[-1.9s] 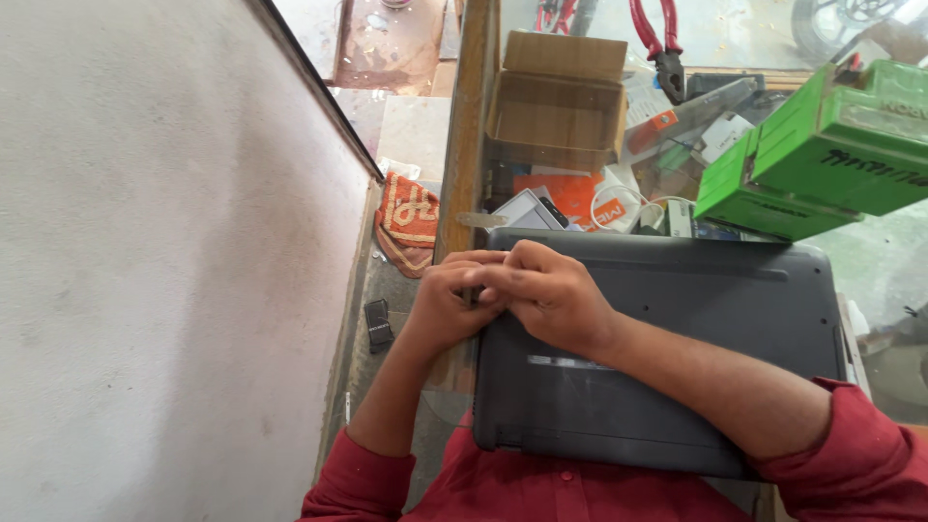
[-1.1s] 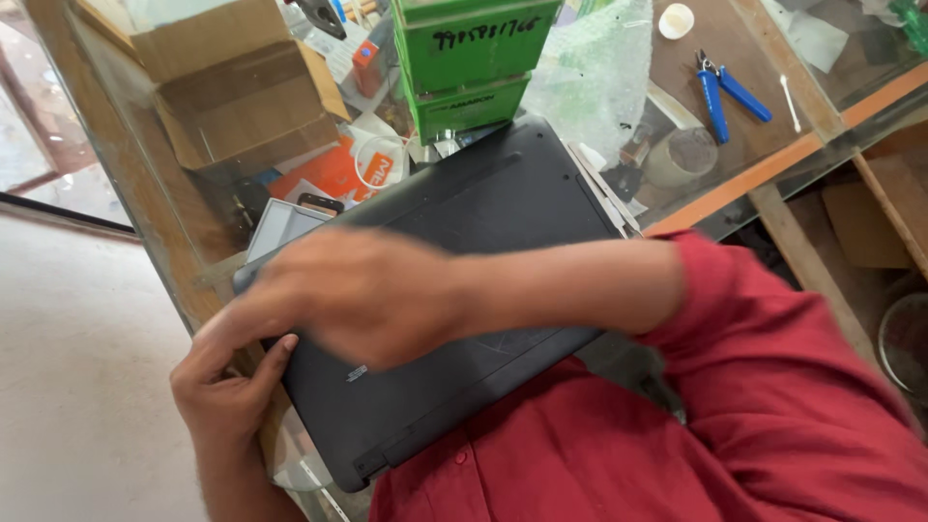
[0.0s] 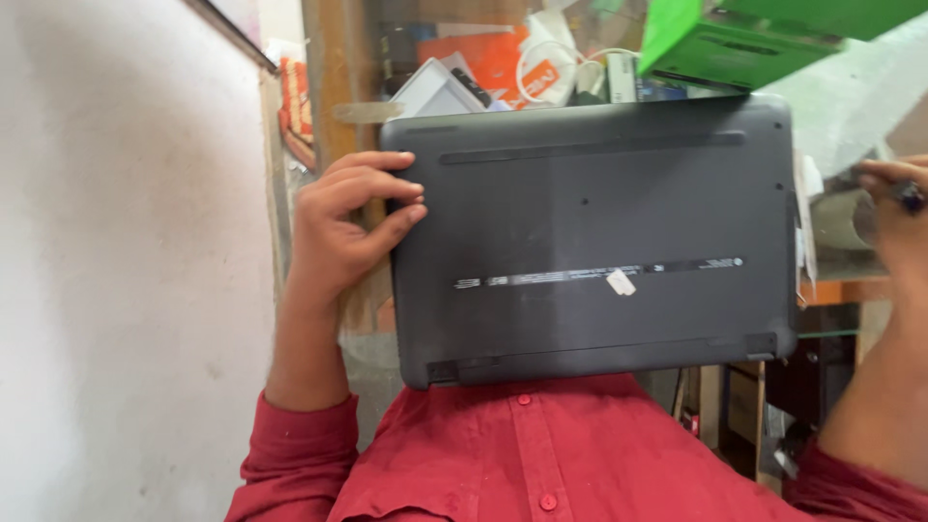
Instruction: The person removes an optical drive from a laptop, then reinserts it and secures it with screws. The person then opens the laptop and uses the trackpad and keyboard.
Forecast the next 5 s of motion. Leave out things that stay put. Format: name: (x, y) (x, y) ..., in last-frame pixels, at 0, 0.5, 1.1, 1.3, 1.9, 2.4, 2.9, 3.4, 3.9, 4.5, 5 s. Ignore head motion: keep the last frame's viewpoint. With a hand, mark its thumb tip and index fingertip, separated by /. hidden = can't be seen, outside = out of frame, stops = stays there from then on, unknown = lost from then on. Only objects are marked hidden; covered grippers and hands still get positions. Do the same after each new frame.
blue precision screwdriver: (909, 196) (910, 168) (683, 153) (672, 147) (651, 172) (665, 139) (646, 166) (694, 115) (694, 95) (681, 103) (675, 107)
left hand: (418, 212)/(411, 189) (408, 202)/(402, 190) (580, 151)/(583, 128) (582, 149)/(591, 106) (582, 153)/(586, 109) (582, 153)/(587, 112) (588, 152)/(589, 129) (607, 152)/(617, 125) (604, 155)/(621, 129) stops
right hand: (859, 170)/(856, 164) (868, 152)/(868, 131) (642, 142)/(685, 133) (628, 130)/(661, 128) (655, 157)/(642, 151) (627, 134)/(641, 112) (645, 150)/(624, 130) (705, 113)/(700, 63) (696, 85)/(720, 48) (685, 88)/(703, 64) (686, 97)/(698, 83)

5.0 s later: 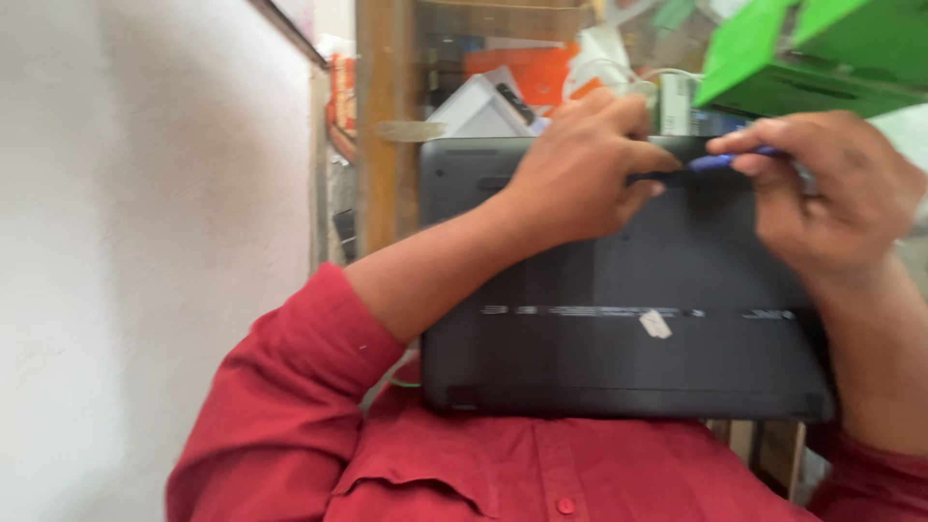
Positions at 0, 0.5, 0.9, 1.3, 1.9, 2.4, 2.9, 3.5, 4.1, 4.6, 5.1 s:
blue precision screwdriver: (732, 157) (743, 148) (712, 161) (711, 165) (717, 152) (711, 159) (707, 162) (898, 233) outside hidden hidden
left hand: (655, 197)/(673, 170) (661, 192)/(672, 168) (654, 197)/(672, 170) (653, 196)/(672, 168) (659, 191)/(672, 165) (656, 194)/(672, 166) (647, 196)/(663, 165) (629, 187)/(635, 159) (636, 194)/(655, 166) (613, 136)/(614, 121) (422, 341)/(413, 341)
right hand: (746, 146)/(761, 135) (749, 134)/(767, 113) (724, 160)/(744, 136) (722, 172)/(754, 142) (737, 148)/(757, 128) (730, 159)/(745, 132) (701, 171)/(721, 150) (698, 176)/(687, 153) outside outside unknown

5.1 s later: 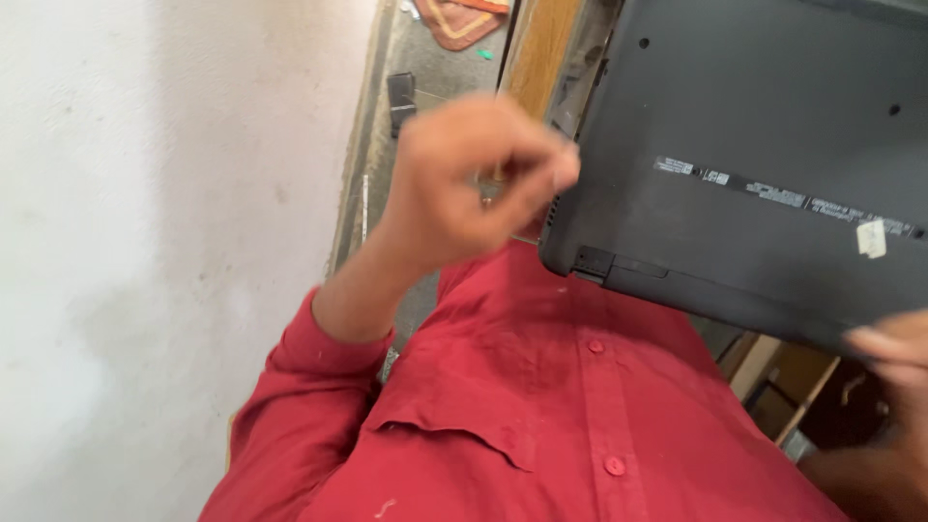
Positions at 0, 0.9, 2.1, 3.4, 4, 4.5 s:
blue precision screwdriver: hidden (672, 373) hidden (524, 415) (798, 473) outside
left hand: (575, 163)/(563, 158) (536, 258)/(515, 250) (496, 225)/(486, 197) (483, 164)/(469, 159) (363, 108)/(372, 126) (707, 291)/(642, 274)

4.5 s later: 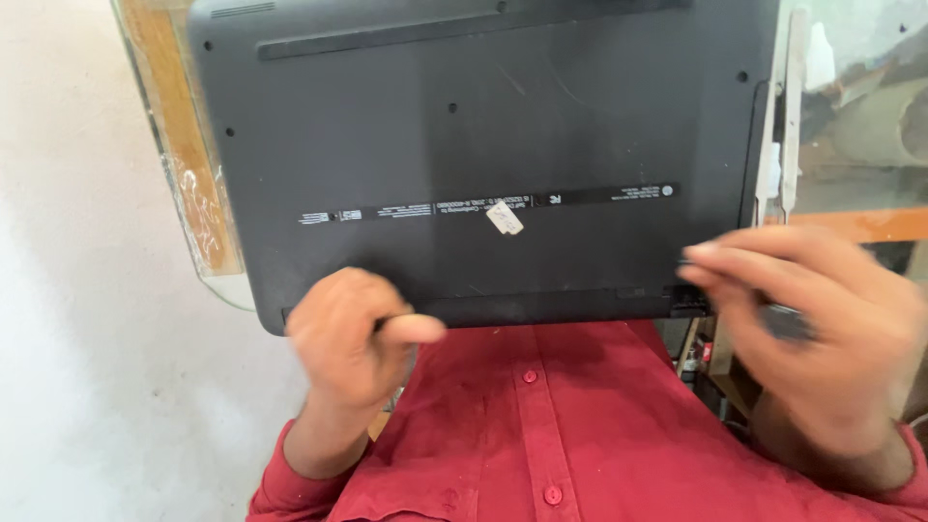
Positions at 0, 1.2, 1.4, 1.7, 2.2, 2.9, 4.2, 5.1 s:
blue precision screwdriver: (783, 322) (676, 224) outside (723, 217) (664, 205) (597, 200) hidden hidden
left hand: (437, 309)/(394, 307) (509, 261)/(481, 260) (540, 266)/(526, 226) (561, 266)/(554, 193) (555, 259)/(544, 197) (563, 256)/(556, 192) (544, 251)/(539, 191) (551, 250)/(538, 193)
right hand: (697, 262)/(711, 245) (603, 192)/(610, 160) (754, 174)/(883, 16) (761, 212)/(807, 115) (678, 190)/(705, 157) (615, 173)/(630, 160) (574, 184)/(569, 153) (562, 217)/(560, 191)

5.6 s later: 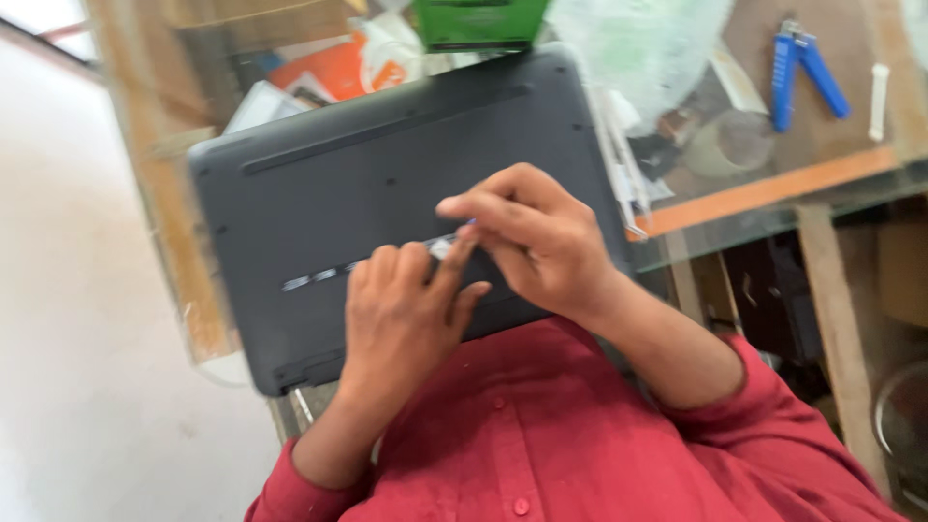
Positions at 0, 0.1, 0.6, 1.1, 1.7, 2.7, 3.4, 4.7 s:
black laptop: (409, 218) (409, 218) (409, 218) (409, 218) (426, 218) (378, 308) (371, 322) (425, 280)
blue precision screwdriver: (473, 225) (530, 211) (700, 169) (714, 150) (732, 129) stops
left hand: (481, 283)/(466, 234) (485, 283)/(470, 233) (490, 335)/(478, 281) (430, 401)/(406, 379) (389, 311)/(392, 293) (299, 408)/(252, 392) (326, 456)/(326, 439) (401, 420)/(401, 394)
right hand: (474, 226)/(457, 212) (490, 214)/(470, 206) (683, 150)/(689, 139) (719, 147)/(723, 123) (633, 302)/(658, 240) (675, 358)/(688, 293) (431, 79)/(435, 70) (568, 200)/(556, 197)

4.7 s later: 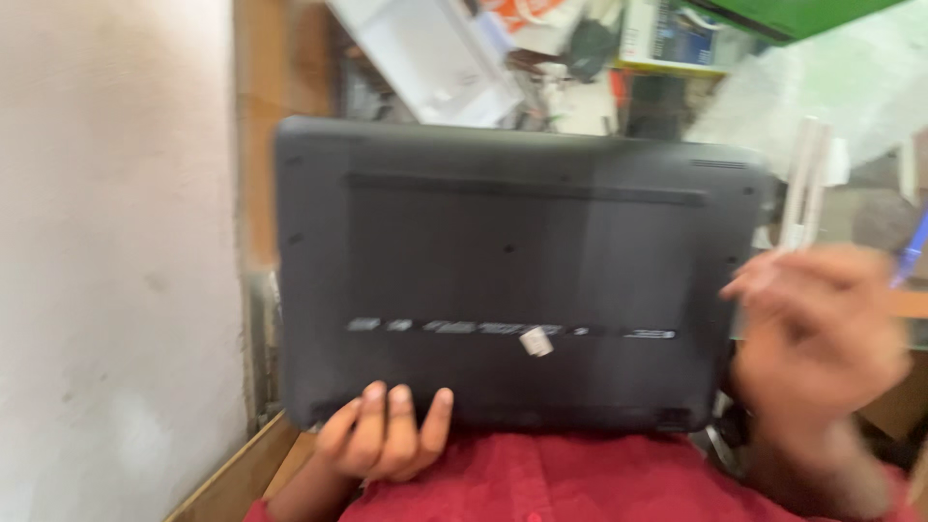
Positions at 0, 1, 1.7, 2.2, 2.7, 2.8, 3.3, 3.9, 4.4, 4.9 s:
black laptop: (515, 283) (526, 245) (478, 270) (499, 305) (505, 293) (505, 291) (530, 287) (526, 259) (532, 270) (553, 244)
left hand: (429, 415)/(438, 389) (491, 377)/(479, 364) (479, 423)/(469, 409) (494, 477)/(480, 447) (537, 436)/(519, 442) (549, 459)/(519, 451) (359, 404)/(303, 398) (410, 378)/(325, 325) (375, 378)/(321, 317) (457, 429)/(381, 414)
right hand: (736, 271)/(734, 268) (657, 345)/(667, 349) (709, 366)/(706, 370) (895, 443)/(863, 441) (830, 348)/(838, 357) (846, 304)/(848, 303) (726, 363)/(798, 330) (674, 339)/(668, 325) (685, 343)/(674, 324) (667, 353)/(678, 320)

